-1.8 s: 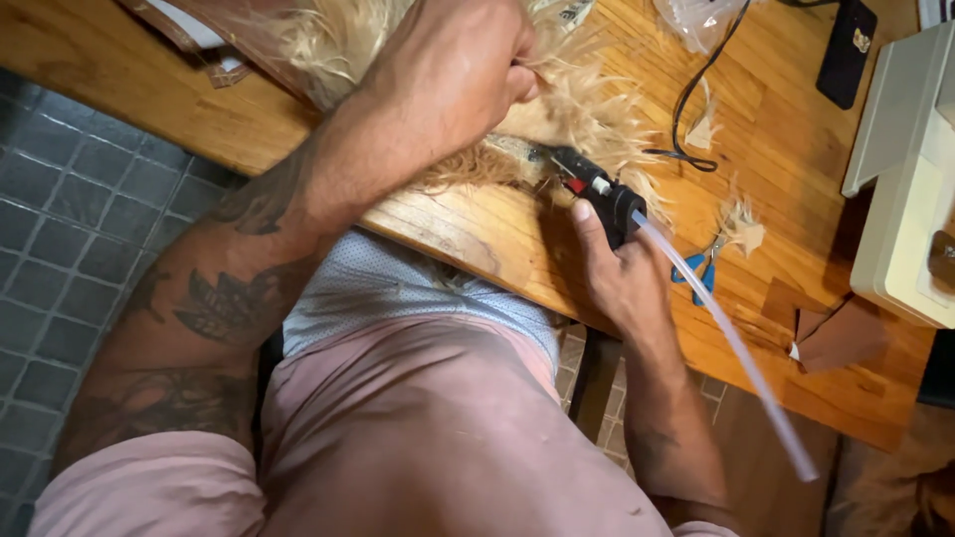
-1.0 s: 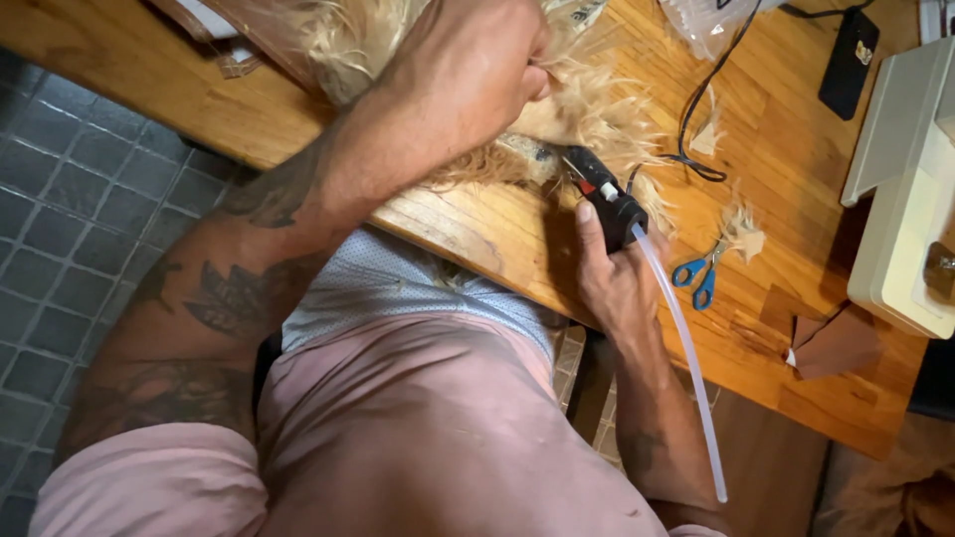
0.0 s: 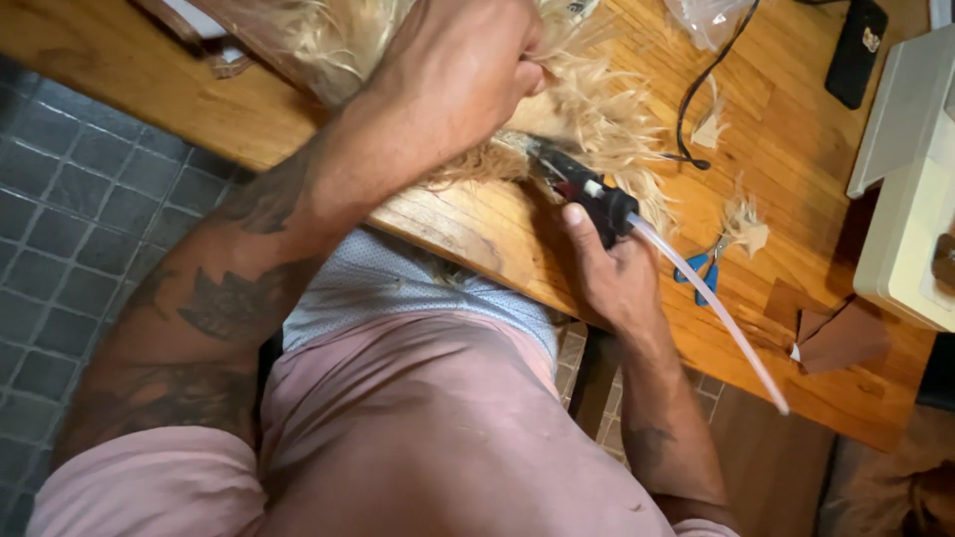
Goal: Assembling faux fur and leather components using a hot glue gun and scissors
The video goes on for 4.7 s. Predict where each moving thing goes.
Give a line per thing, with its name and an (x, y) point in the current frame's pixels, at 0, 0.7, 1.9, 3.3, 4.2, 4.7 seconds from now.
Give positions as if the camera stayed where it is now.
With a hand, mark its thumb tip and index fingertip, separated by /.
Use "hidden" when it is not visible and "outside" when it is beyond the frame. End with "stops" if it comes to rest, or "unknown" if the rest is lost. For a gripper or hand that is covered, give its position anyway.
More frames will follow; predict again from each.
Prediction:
black hot glue gun: (594, 195) (657, 248) (759, 258) stops
blond faux fur mask: (555, 113) (567, 109) (538, 112) (616, 142) (621, 183) (599, 171)
left hand: (544, 83)/(519, 97) (549, 80)/(512, 92) (542, 118)/(505, 19) (603, 127)/outside (627, 165)/outside (618, 105)/(619, 54)
right hand: (575, 209)/(584, 239) (642, 292)/(656, 241) (566, 139)/(625, 56) (685, 86)/(705, 34) (630, 128)/(644, 91) (635, 131)/(675, 36)

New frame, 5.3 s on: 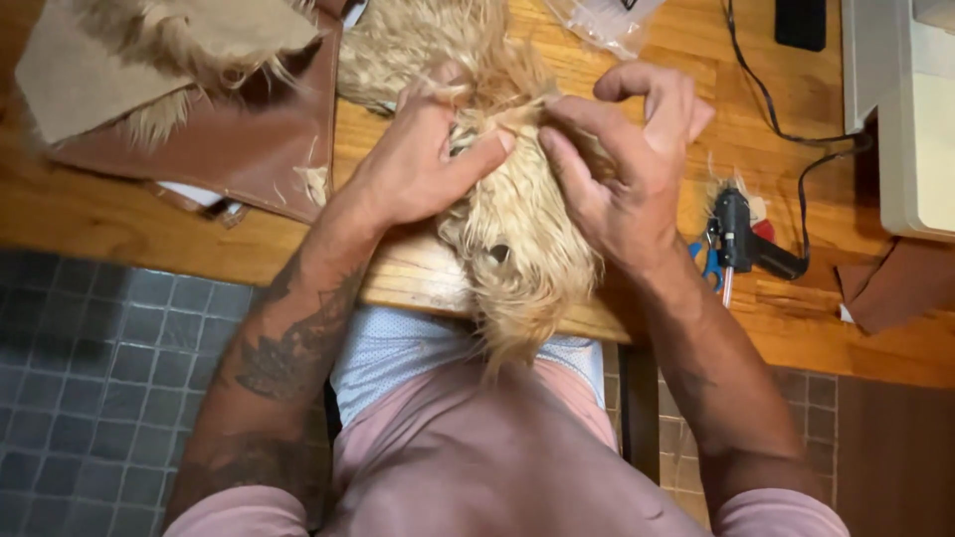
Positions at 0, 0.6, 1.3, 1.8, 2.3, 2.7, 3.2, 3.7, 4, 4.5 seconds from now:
blond faux fur mask: (515, 209) (525, 210) (523, 215) (522, 222) (534, 208) (531, 199) (538, 210) (544, 213) stops
left hand: (509, 135)/(514, 110) (514, 138)/(544, 100) (534, 144)/(542, 86) (504, 179)/(548, 91) (530, 114)/(510, 3) (539, 99)/(547, 23) (552, 147)/(525, 16) (554, 155)/(583, 102) (555, 154)/(586, 92) (561, 159)/(580, 140)
right hand: (545, 128)/(566, 101) (541, 155)/(559, 155) (548, 152)/(557, 152) (549, 160)/(562, 136) (597, 109)/(635, 58) (628, 112)/(636, 95) (599, 119)/(629, 80) (604, 119)/(658, 67) (605, 144)/(657, 100) (605, 159)/(651, 125)

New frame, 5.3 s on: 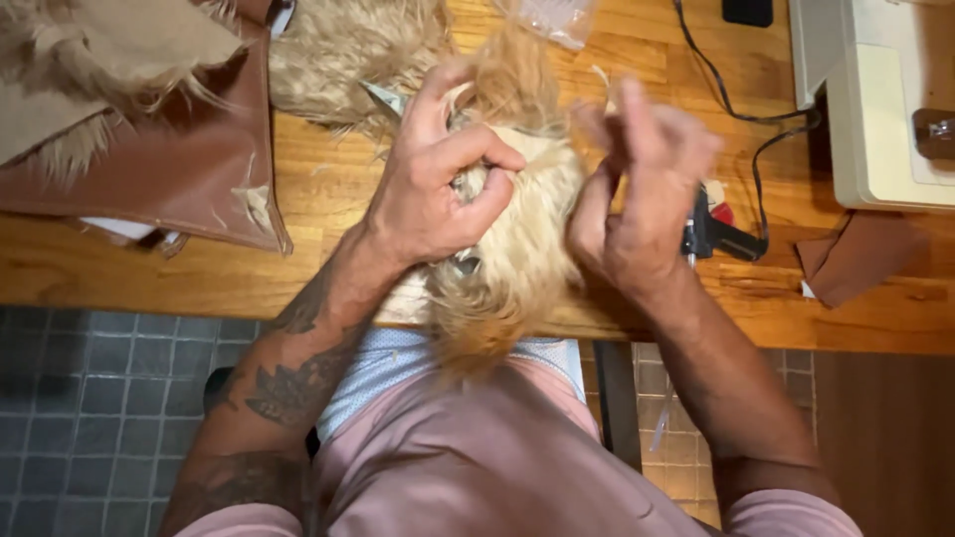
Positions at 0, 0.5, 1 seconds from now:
left hand: (501, 163)/(517, 162) (511, 169)/(523, 161) (534, 169)/(529, 141)
right hand: (598, 152)/(620, 95) (548, 169)/(602, 58) (560, 178)/(618, 74)

